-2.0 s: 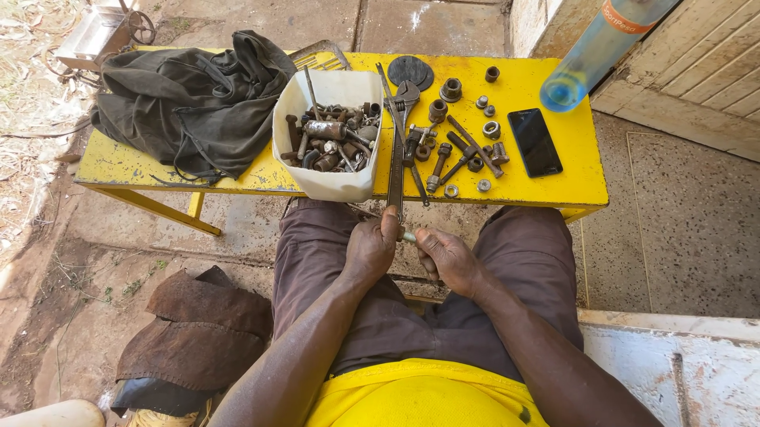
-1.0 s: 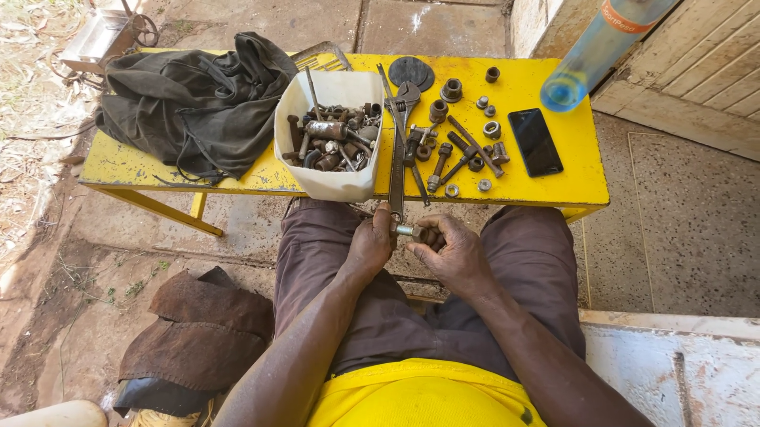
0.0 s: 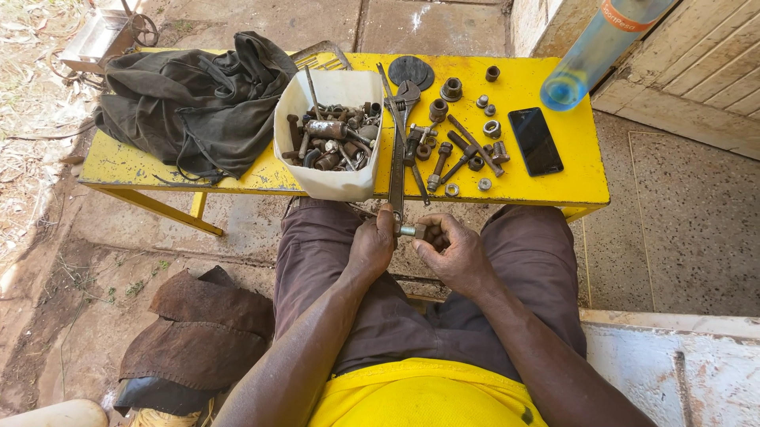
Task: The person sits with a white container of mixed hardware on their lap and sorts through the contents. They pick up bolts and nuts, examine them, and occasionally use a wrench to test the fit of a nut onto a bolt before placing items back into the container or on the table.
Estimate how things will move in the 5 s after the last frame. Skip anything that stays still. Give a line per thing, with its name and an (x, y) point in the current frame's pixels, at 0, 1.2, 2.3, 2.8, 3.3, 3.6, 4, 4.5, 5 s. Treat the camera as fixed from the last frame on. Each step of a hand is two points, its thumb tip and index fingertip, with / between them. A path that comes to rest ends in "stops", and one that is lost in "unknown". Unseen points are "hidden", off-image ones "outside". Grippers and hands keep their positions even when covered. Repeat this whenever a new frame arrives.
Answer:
right hand: (419, 240)/(421, 221) (424, 224)/(420, 225) (418, 229)/(421, 243) (420, 226)/(420, 244) (417, 231)/(414, 229) (411, 245)/(416, 221) (413, 232)/(417, 220) (413, 236)/(422, 248) (416, 231)/(420, 245)

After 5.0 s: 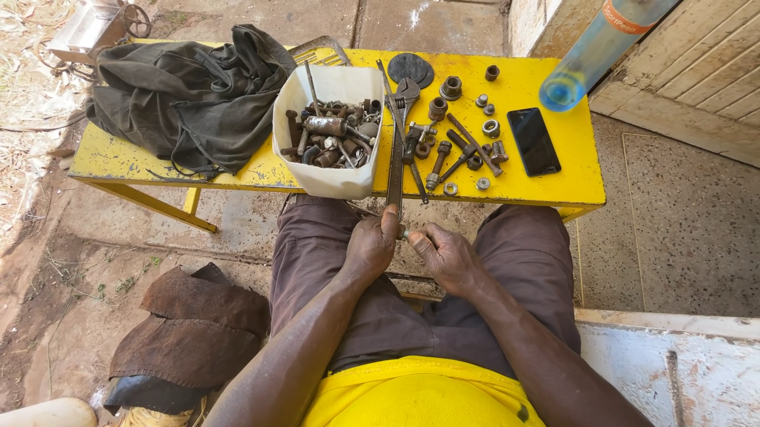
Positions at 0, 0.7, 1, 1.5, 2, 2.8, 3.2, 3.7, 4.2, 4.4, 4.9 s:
short thick silver bolt: (404, 234) (394, 221) (408, 230) (448, 200) (471, 182) (463, 179) stops
dark rusty hex nut: hidden (432, 227) (435, 231) hidden hidden hidden (451, 226) (446, 223) (440, 226) (439, 226) hidden
long rusty bolt with silver end: (438, 165) (438, 165) (438, 165) (438, 165) (438, 165) (448, 154) (413, 224) (406, 223) stops
left hand: (391, 207)/(404, 235) (378, 197)/(391, 228) (389, 202)/(400, 233) (410, 209)/(416, 240) (430, 212)/(426, 210) (448, 174)/(435, 182) (417, 226)/(417, 220) stops
right hand: (414, 229)/(418, 243) (416, 234)/(429, 219) (424, 237)/(421, 221) (464, 207)/(462, 208) (479, 186)/(477, 204) (483, 218)/(480, 205) (446, 233)/(443, 214) (442, 236)/(442, 209) (439, 234)/(436, 214) (440, 232)/(435, 214) (447, 226)/(430, 221)

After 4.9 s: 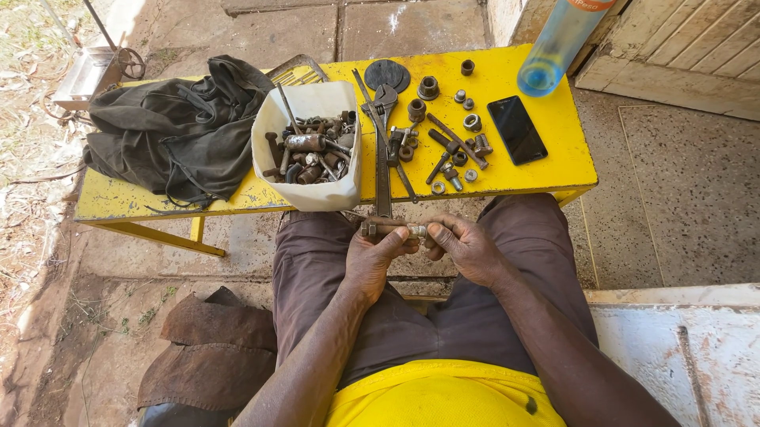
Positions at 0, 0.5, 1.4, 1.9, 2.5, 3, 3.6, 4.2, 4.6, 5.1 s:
silver hex nut: (438, 187) (438, 187) (438, 187) (438, 187) (420, 223) (422, 228) (446, 205) (487, 191) (508, 173) (509, 172)
right hand: (436, 226)/(421, 222) (438, 222)/(420, 227) (488, 172)/(496, 175) (435, 198)/(439, 179) (415, 229)/(413, 206) (416, 232)/(414, 211) (438, 204)/(446, 200) (478, 196)/(490, 183) (500, 172)/(508, 164) (478, 188)/(482, 173)

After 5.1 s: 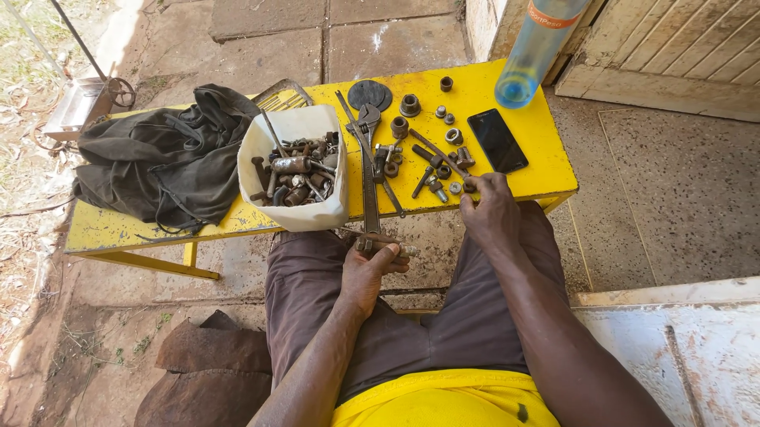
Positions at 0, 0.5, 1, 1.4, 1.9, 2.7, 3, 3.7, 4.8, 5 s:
dark rusty hex nut: (469, 186) (470, 188) (452, 201) (415, 234) (438, 219) (460, 206) (460, 204) (478, 201) (423, 237) (446, 220)
long rusty bolt with silver end: (384, 249) (385, 247) (384, 244) (382, 240) (386, 243) (408, 160) (405, 166) (402, 178) stops
small steel bolt: (464, 161) (464, 161) (464, 161) (464, 161) (464, 161) (464, 161) (464, 161) (472, 161) (410, 242) (402, 236)
left hand: (396, 246)/(396, 242) (392, 244)/(394, 242) (391, 242)/(394, 239) (391, 240)/(390, 235) (398, 243)/(394, 237) (412, 174)/(405, 163) (409, 180)/(402, 172) (477, 158)/(480, 156) (408, 246)/(413, 234) (397, 239)/(400, 228)
right hand: (463, 200)/(466, 185) (468, 192)/(474, 191) (460, 203)/(454, 191) (416, 242)/(413, 221) (441, 222)/(438, 208) (465, 204)/(461, 196) (464, 202)/(461, 195) (483, 198)/(479, 188) (424, 244)/(420, 224) (442, 228)/(440, 213)

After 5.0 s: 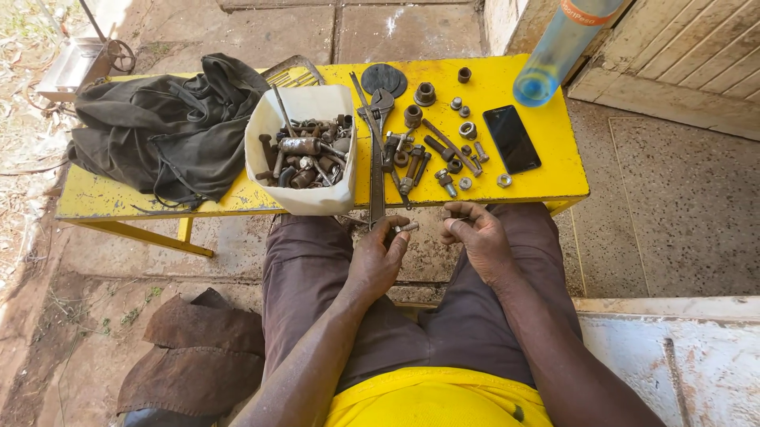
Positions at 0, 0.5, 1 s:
dark rusty hex nut: (452, 215) (468, 206) (472, 203)
left hand: (403, 231)/(406, 219) (434, 171)/(441, 145) (443, 178)/(438, 178)
right hand: (448, 223)/(447, 207) (468, 209)/(471, 200) (484, 201)/(476, 191)

